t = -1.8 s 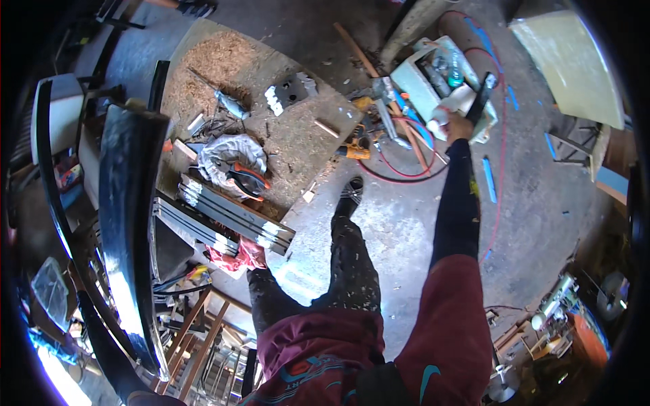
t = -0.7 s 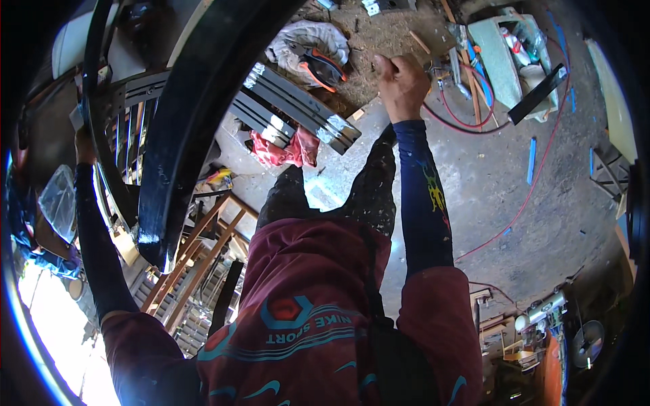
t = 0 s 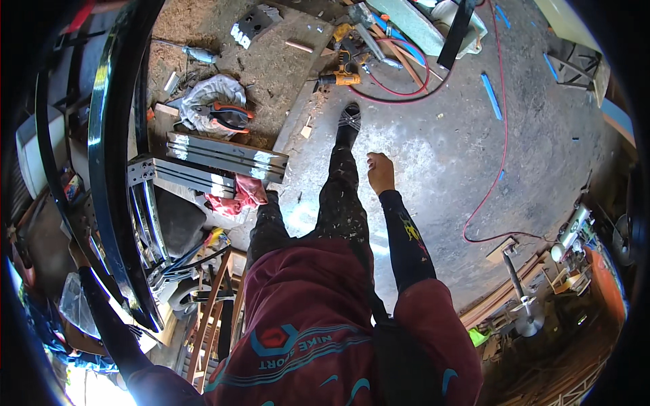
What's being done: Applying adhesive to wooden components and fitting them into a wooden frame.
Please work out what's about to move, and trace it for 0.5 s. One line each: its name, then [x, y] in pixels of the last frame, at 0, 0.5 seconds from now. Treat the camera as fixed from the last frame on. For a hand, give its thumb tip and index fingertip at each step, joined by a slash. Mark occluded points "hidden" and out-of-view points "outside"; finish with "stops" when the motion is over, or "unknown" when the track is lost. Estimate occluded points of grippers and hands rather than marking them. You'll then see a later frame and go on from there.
black wooden chair frame: [114, 173] [100, 180]
left hand: [83, 230]/[83, 231] [72, 222]/[72, 224]
right hand: [370, 163]/[368, 161] [380, 160]/[381, 151]

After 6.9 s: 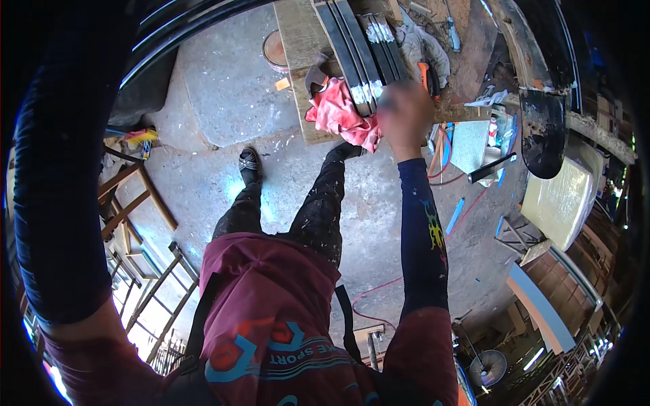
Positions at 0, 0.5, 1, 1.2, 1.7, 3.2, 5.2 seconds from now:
right hand: [393, 110]/[388, 84] [377, 130]/[377, 98] [441, 139]/[456, 119] [434, 130]/[443, 114] [431, 193]/[439, 181] unknown

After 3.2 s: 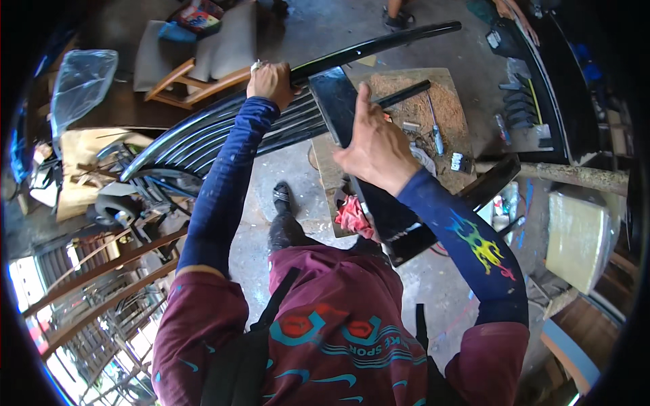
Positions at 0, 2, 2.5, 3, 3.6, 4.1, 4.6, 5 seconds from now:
black wooden chair frame: [325, 117] [434, 68] [415, 61] [494, 96] [451, 53] [433, 48] [413, 40] [357, 91]
right hand: [343, 148]/[377, 86] [527, 137]/[508, 151] [526, 127]/[501, 133] [475, 221]/[496, 205] [478, 198]/[481, 200] [475, 202]/[486, 192] [469, 202]/[489, 192] [438, 220]/[446, 211]

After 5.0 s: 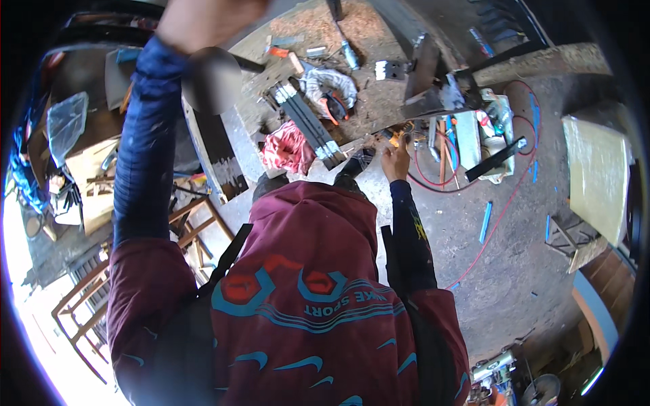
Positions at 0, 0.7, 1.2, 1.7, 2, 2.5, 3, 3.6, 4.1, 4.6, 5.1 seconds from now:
black wooden chair leg: [496, 159] [496, 159] [496, 159] [496, 159] [496, 157] [500, 180] [317, 213] [225, 277] [227, 248] [237, 222] [252, 225]
left hand: outside [234, 210]/[229, 203] [249, 209]/[246, 200] [244, 226]/[243, 224] [274, 245]/[271, 242] [317, 220]/[309, 213] [352, 225]/[351, 209] [245, 272]/[233, 265] [252, 238]/[239, 232] [261, 217]/[248, 208] [276, 219]/[254, 213]
right hand: [386, 146]/[397, 134] [329, 124]/[336, 123] [366, 157]/[371, 165] [456, 202]/[463, 194] [475, 159]/[491, 166] [477, 195]/[495, 193] [371, 218]/[386, 191] [287, 140]/[289, 135] [333, 166]/[340, 166] [422, 187]/[426, 193] [431, 169]/[431, 167]

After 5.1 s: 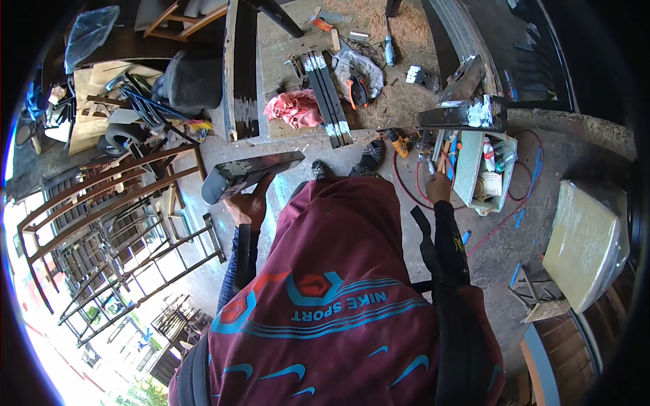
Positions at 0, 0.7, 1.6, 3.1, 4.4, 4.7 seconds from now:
black wooden chair leg: [249, 174] [228, 175] [296, 207] [336, 85] stops
bundle of black wooden slats: [327, 99] [325, 94] [439, 204] [384, 204] [366, 149] [366, 141]
left hand: [272, 176]/[251, 165] [250, 179]/[238, 159] [318, 201]/[322, 175] [345, 196]/[375, 174] [298, 162]/[328, 150] [316, 144]/[350, 151]
right hand: [429, 181]/[429, 180] [335, 96]/[346, 85] [428, 213]/[456, 196] [392, 250]/[435, 219] [464, 146]/[487, 120] [440, 161]/[441, 147]

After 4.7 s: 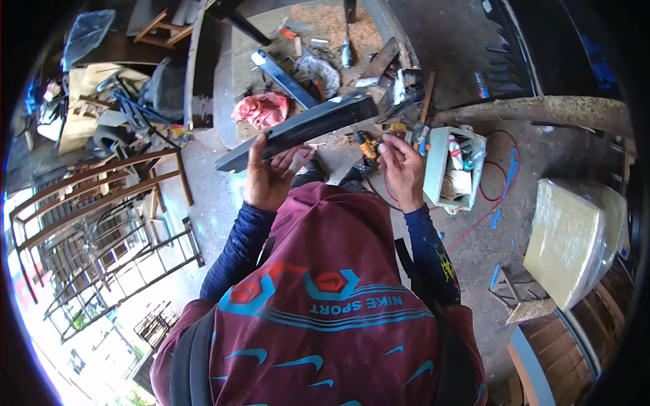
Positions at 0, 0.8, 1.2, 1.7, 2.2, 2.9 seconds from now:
bundle of black wooden slats: [297, 130] [290, 146] [285, 149] [302, 146] [297, 148] [297, 176]
left hand: [257, 137]/[292, 144] [288, 181]/[293, 176] [251, 206]/[261, 169] [239, 169]/[260, 158] [244, 159]/[264, 136] [255, 172]/[283, 144]
right hand: [379, 148]/[382, 136] [279, 162]/[306, 127] [273, 164]/[258, 140] [275, 189]/[262, 168] [312, 157]/[316, 138] [322, 193]/[329, 168]

